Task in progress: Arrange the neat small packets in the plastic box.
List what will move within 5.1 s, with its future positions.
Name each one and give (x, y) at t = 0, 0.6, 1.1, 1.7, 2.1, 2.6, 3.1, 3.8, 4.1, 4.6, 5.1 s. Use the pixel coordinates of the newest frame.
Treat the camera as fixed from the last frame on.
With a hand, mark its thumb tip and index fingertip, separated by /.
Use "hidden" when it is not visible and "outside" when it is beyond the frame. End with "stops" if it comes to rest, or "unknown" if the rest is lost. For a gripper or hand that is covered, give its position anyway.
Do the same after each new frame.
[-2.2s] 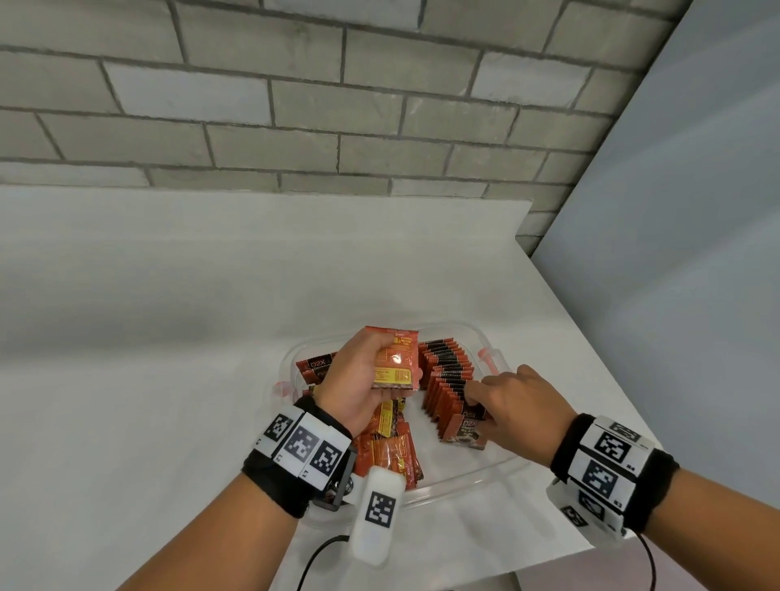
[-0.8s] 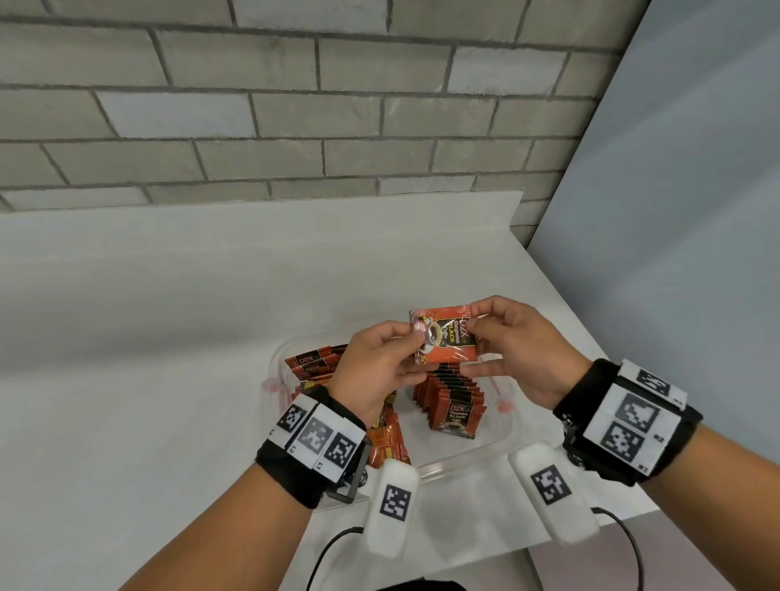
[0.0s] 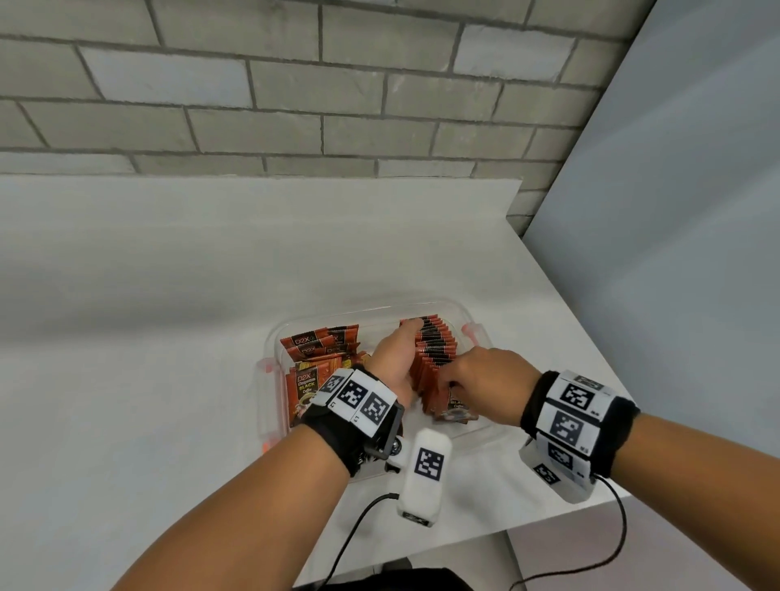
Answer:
left hand: (428, 325)/(443, 342) (428, 326)/(440, 345) (429, 329)/(445, 351) (433, 330)/(445, 345) (432, 331)/(445, 344) (430, 336)/(440, 352) (433, 335)/(437, 357) (427, 329)/(440, 349) (428, 329)/(443, 349) (424, 328)/(441, 344) (425, 333)/(436, 356)
right hand: (455, 380)/(438, 392) (445, 415)/(457, 431) (434, 418)/(461, 433) (437, 415)/(445, 422) (434, 420)/(451, 436) (457, 355)/(462, 350) (462, 365)/(470, 344) (453, 360)/(456, 339) (454, 358)/(445, 343) (452, 347)/(452, 329) (450, 415)/(471, 429)

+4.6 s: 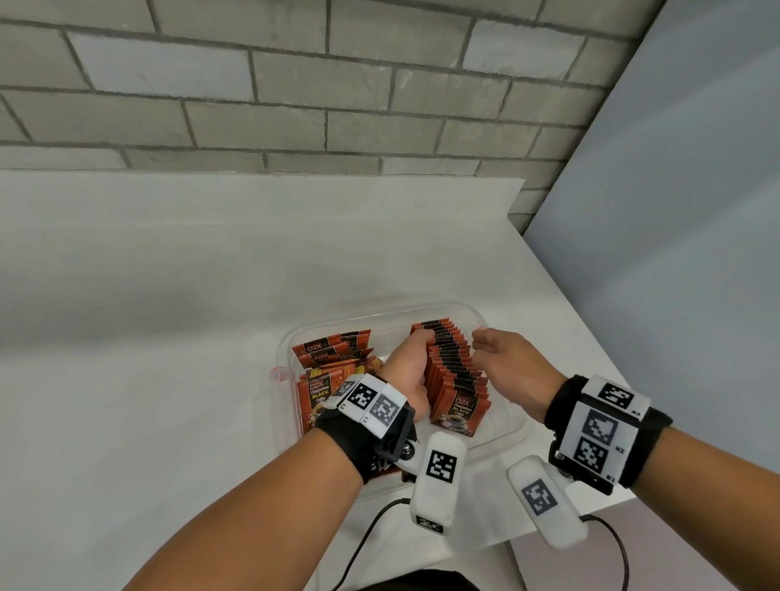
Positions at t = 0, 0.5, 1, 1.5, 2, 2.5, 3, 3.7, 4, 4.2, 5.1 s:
left hand: (440, 333)/(459, 350) (441, 338)/(454, 362) (441, 339)/(446, 365) (443, 342)/(448, 367) (443, 343)/(452, 362) (443, 342)/(441, 365) (445, 340)/(444, 362) (444, 342)/(434, 371) (444, 336)/(450, 364) (444, 340)/(453, 366) (445, 337)/(450, 360)
right hand: (469, 352)/(466, 333) (469, 422)/(492, 436) (463, 426)/(473, 431) (466, 415)/(487, 430) (471, 405)/(474, 414) (478, 369)/(481, 355) (477, 374)/(475, 340) (473, 392)/(467, 403) (456, 434)/(490, 442) (457, 430)/(484, 443) (459, 425)/(478, 437)

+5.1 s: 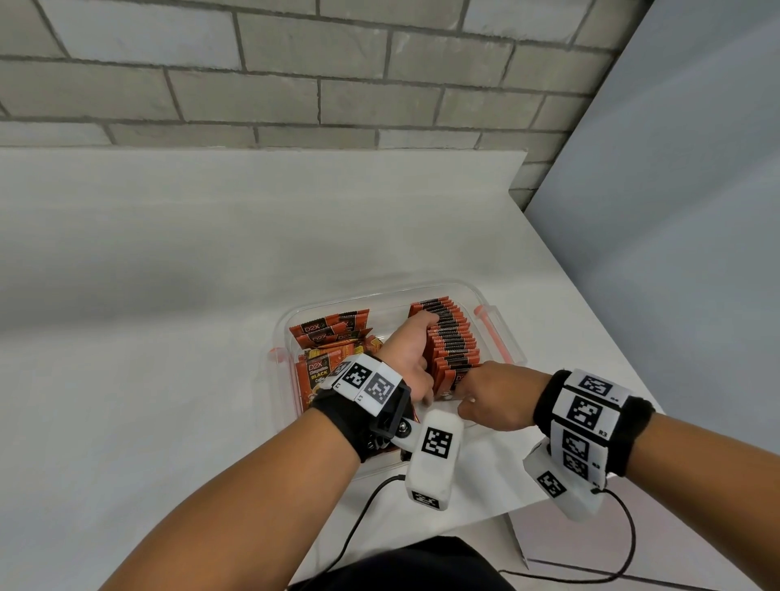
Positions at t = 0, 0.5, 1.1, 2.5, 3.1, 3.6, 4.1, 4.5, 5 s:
row of red and black coffee packets: (450, 342) (450, 341) (452, 341) (409, 328) stops
stack of orange coffee packets: hidden hidden hidden (340, 426) (344, 430) (380, 399) (289, 344) (215, 369) (227, 381)
left hand: (445, 317)/(449, 339) (445, 321)/(451, 347) (446, 320)/(458, 339) (284, 357)/(284, 342) (284, 356)/(285, 341) (230, 317)/(234, 316) (299, 311)/(329, 312) (226, 340)/(256, 316) (237, 357)/(266, 336)
right hand: (458, 403)/(478, 415) (459, 404)/(481, 412) (463, 397)/(473, 410) (371, 394)/(384, 397) (309, 420)/(331, 378) (366, 395)/(368, 376) (275, 332)/(278, 305) (323, 368)/(345, 365) (317, 367)/(322, 368)

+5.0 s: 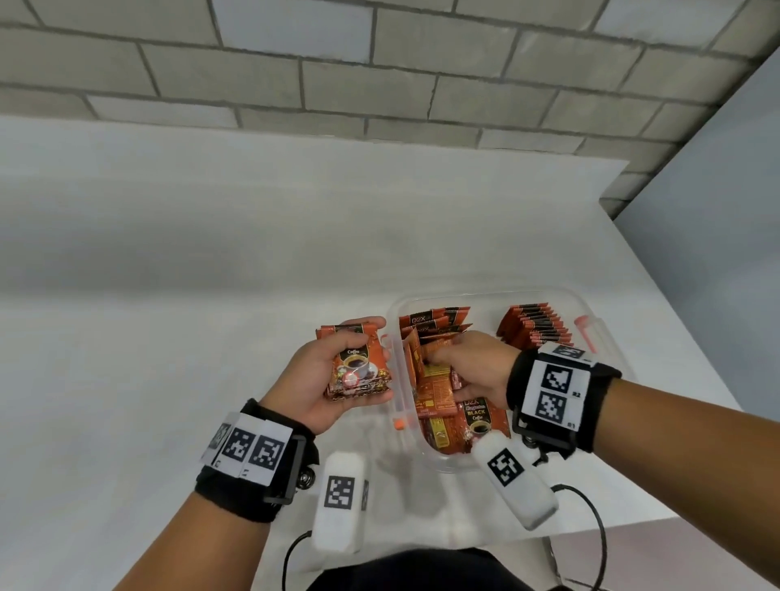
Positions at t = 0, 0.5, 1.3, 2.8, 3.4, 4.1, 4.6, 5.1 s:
stack of orange coffee packets: (355, 361) (355, 358) (383, 342) (506, 336) (500, 324) (506, 321) (512, 325) (514, 322)
bunch of orange coffee packets: (429, 373) (424, 373) (477, 344) (550, 302) (581, 272) (568, 288) (563, 318) (579, 306)
left hand: (370, 339)/(390, 322) (371, 332)/(387, 320) (407, 301)/(413, 297) (530, 315)/(531, 306) (523, 313)/(505, 281) (528, 322)/(529, 306) (541, 313)/(541, 307) (547, 329)/(535, 278)
right hand: (425, 357)/(424, 359) (400, 354)/(402, 358) (488, 329)/(470, 320) (548, 311)/(535, 289) (570, 277)/(563, 263) (561, 292)/(549, 275) (556, 328)/(538, 308) (571, 305)/(547, 292)

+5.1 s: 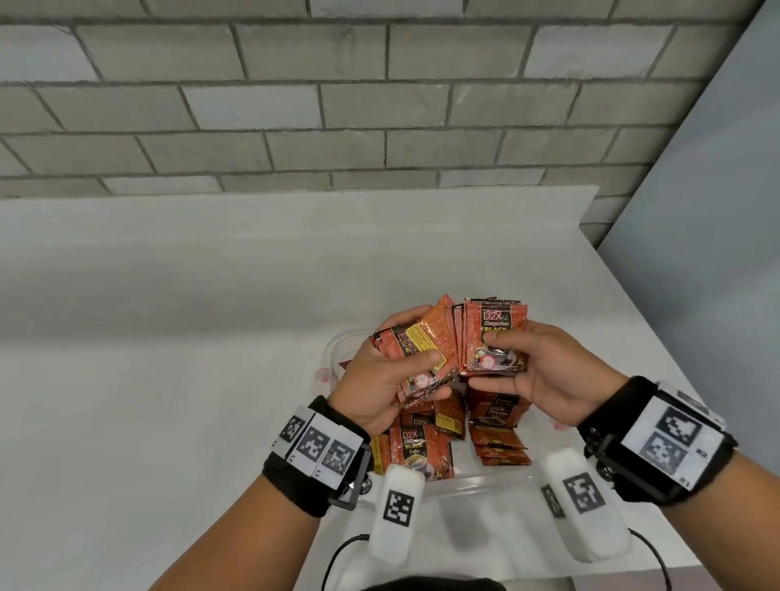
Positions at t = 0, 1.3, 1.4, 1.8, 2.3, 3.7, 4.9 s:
stack of orange coffee packets: (417, 355) (414, 364) (413, 363) (413, 366) (412, 363) (418, 323) (453, 352)
bunch of orange coffee packets: (492, 336) (490, 347) (488, 347) (487, 348) (486, 352) (498, 328) hidden
left hand: (442, 360)/(439, 312) (423, 357)/(435, 344) (430, 356)/(439, 340) (424, 370)/(436, 348) (438, 361)/(436, 339) (415, 347)/(413, 339) (469, 342)/(475, 341)
right hand: (479, 336)/(463, 323) (487, 345)/(469, 328) (478, 349)/(464, 330) (476, 349)/(463, 330) (475, 356)/(461, 336) (496, 331)/(487, 317) (443, 433)/(430, 272)

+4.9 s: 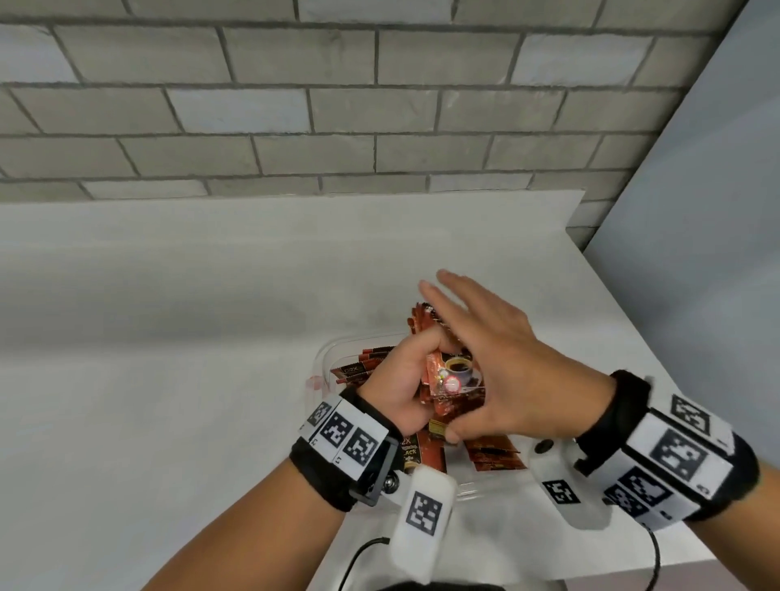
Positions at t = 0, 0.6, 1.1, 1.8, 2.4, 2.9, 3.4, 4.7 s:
row of red and black coffee packets: (492, 450) (492, 450) (492, 450) (492, 450) (438, 396) (419, 393) (416, 387) (413, 385)
stack of orange coffee packets: (446, 359) (448, 351) (432, 350) (432, 360) (432, 364) (422, 357) stops
left hand: (462, 348)/(468, 347) (478, 333)/(486, 329) (470, 345)/(460, 322) (468, 350)/(455, 339) (462, 355)/(451, 342) (453, 346)/(443, 338) stops
right hand: (437, 441)/(423, 279) (427, 410)/(431, 277) (483, 364)/(484, 331) (491, 448)/(496, 464) (465, 457)/(454, 471) (470, 463)/(490, 458) (485, 415)/(468, 410) (491, 418)/(472, 403)

